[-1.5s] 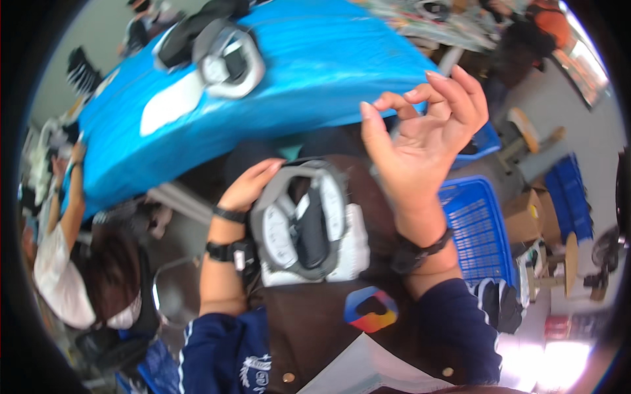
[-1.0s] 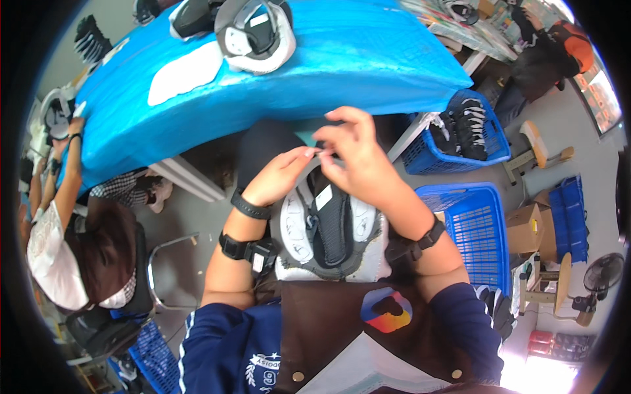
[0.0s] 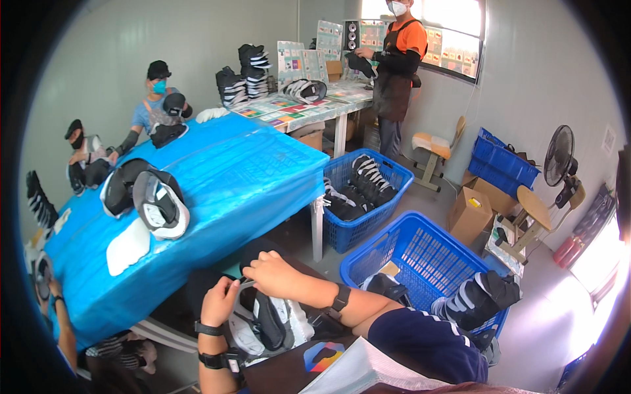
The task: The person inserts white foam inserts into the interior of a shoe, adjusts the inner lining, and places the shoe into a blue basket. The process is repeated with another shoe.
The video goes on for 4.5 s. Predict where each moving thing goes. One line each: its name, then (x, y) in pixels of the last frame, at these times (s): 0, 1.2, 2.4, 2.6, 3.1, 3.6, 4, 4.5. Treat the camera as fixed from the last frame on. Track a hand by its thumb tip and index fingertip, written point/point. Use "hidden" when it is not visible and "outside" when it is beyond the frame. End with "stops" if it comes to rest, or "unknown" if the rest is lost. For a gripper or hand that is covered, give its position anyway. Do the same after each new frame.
left hand: (236, 284)/(232, 289) (246, 283)/(241, 280) (235, 356)/(217, 360) (243, 272)/(239, 266) (236, 280)/(233, 283) (239, 279)/(236, 282) (241, 278)/(237, 280) (284, 363)/(294, 350)
right hand: (258, 282)/(252, 276) (263, 291)/(264, 290) (265, 292)/(266, 291) (263, 291)/(266, 291) (258, 295)/(260, 295) (265, 295)/(266, 293) (264, 291)/(265, 290) (268, 295)/(266, 292)

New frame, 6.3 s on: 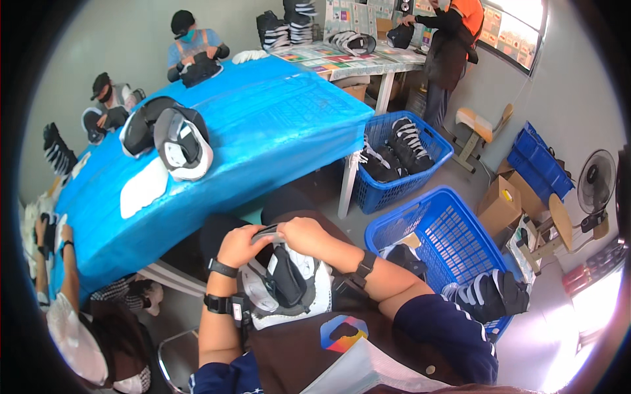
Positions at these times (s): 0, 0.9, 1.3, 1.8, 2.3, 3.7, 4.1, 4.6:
black shoe upper with white lining: (286, 278) (290, 279) (292, 278) (289, 275) (291, 276) (289, 278) (287, 280) (288, 171)
left hand: (267, 234)/(263, 232) (270, 235)/(266, 234) (272, 232)/(267, 228) (270, 230)/(264, 231) (271, 232)/(264, 234) (253, 255)/(243, 262) (251, 260)/(239, 268) (224, 204)/(229, 159)
right hand: (284, 238)/(286, 238) (284, 234)/(286, 225) (282, 232)/(281, 224) (283, 229)/(280, 220) (278, 231)/(276, 225) (277, 231)/(283, 227) (289, 239)/(303, 233) (349, 177)/(340, 140)

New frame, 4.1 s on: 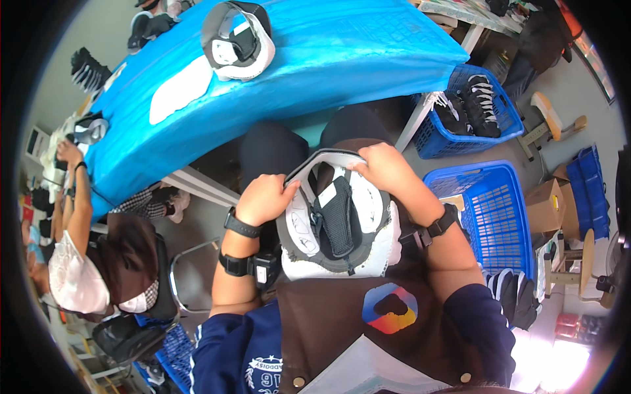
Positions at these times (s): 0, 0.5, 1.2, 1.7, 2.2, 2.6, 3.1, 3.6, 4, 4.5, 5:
black shoe upper with white lining: (335, 215) (396, 87) (460, 187) (451, 238) (441, 222) (444, 219) (437, 212) (438, 215) (448, 223) (445, 209) (445, 209)
black shoe upper with white lining: (238, 40) (238, 40) (238, 40) (238, 40) (238, 40) (238, 40) (238, 40) (238, 40) (238, 40) (239, 44) (256, 40)
left hand: (298, 183)/(282, 190) (290, 112)/(317, 44) (404, 192)/(428, 189) (319, 151)/(325, 130) unknown
right hand: (348, 168)/(365, 164) (461, 121)/(471, 72) (480, 227)/(483, 215) (466, 277)/(472, 263) (454, 254)/(462, 239) (438, 253)/(451, 236) (431, 236)/(436, 216) (430, 239)/(436, 218) (453, 218)/(468, 199) (510, 355)/(529, 375) (498, 358)/(523, 365)

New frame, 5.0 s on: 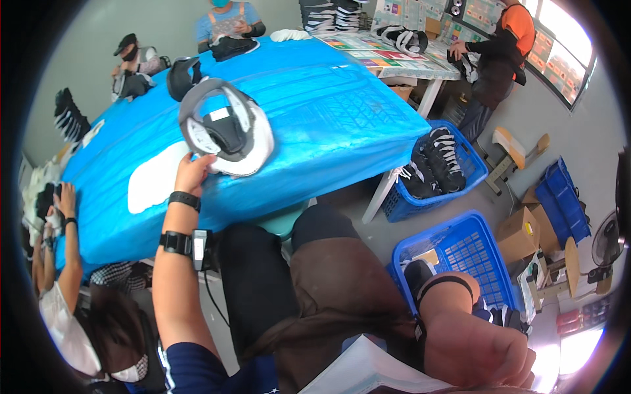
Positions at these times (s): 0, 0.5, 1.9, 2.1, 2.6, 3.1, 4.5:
black shoe upper with white lining: (227, 128) (244, 163) (282, 251) (268, 249) (268, 249) (268, 249) (276, 238)
black shoe upper with white lining: (184, 78) (184, 78) (184, 78) (184, 78) (184, 78) (186, 80) (251, 94)
left hand: (212, 156)/(203, 147) (224, 202)/(208, 180) (254, 269)/(233, 248) (222, 228)/(205, 206) (196, 120)/(185, 110) (177, 103)/(165, 98) (199, 82)/(203, 69)
right hand: outside (486, 348)/(467, 344) outside outside (401, 285)/(411, 260) (301, 250)/(300, 223) (303, 236)/(299, 210)

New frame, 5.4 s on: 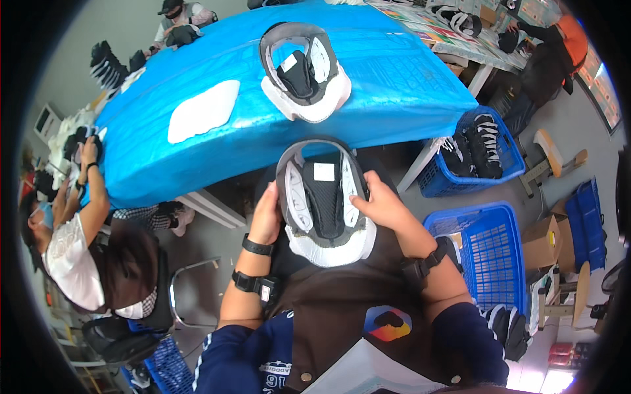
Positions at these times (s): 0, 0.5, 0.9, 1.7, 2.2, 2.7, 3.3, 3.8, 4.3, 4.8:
black shoe upper with white lining: (324, 202) (328, 234) (334, 217) (337, 230) (336, 232) (317, 234) (329, 228) (327, 204) stops
white foam insert: hidden hidden hidden hidden hidden (204, 108) (213, 76) (358, 247) (331, 237) (341, 227)
left hand: (271, 182)/(284, 173) (309, 225)/(307, 176) (298, 196)/(308, 185) (278, 179)/(290, 167) (299, 188)/(297, 170) (233, 103)/(211, 100) (203, 87)/(194, 87) (331, 326)/(351, 259) (353, 273)/(328, 199) (351, 264)/(336, 204)
right hand: (352, 198)/(361, 183) (356, 213)/(344, 186) (384, 195)/(405, 208) (372, 206)/(389, 166) (364, 187)/(361, 165) (349, 218)/(349, 178) (363, 205)/(371, 167) (377, 221)/(372, 195) (325, 286)/(339, 223) (336, 265)/(355, 210)

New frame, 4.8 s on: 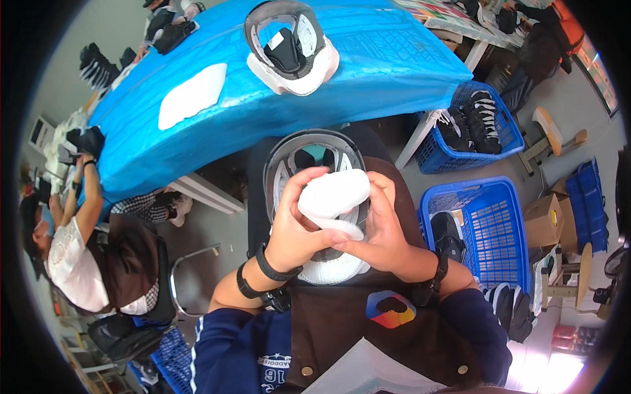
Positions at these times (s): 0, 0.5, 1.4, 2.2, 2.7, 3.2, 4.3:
black shoe upper with white lining: (314, 167) (314, 167) (314, 167) (322, 205) (335, 241) (330, 245) (332, 248)
white foam insert: (333, 198) (324, 206) (326, 212) (382, 110) (325, 160) (319, 176) (321, 194)
left hand: (345, 236)/(328, 174) (324, 223)/(322, 190) (318, 208)/(317, 205) (280, 212)/(263, 161) (283, 238)/(277, 196) (288, 199)/(267, 170) (297, 216)/(284, 219)
right hand: (331, 239)/(347, 180) (348, 228)/(348, 183) (350, 223)/(349, 203) (408, 152)/(408, 150) (365, 181)/(365, 180) (364, 193)/(370, 194) (352, 203)/(359, 203)

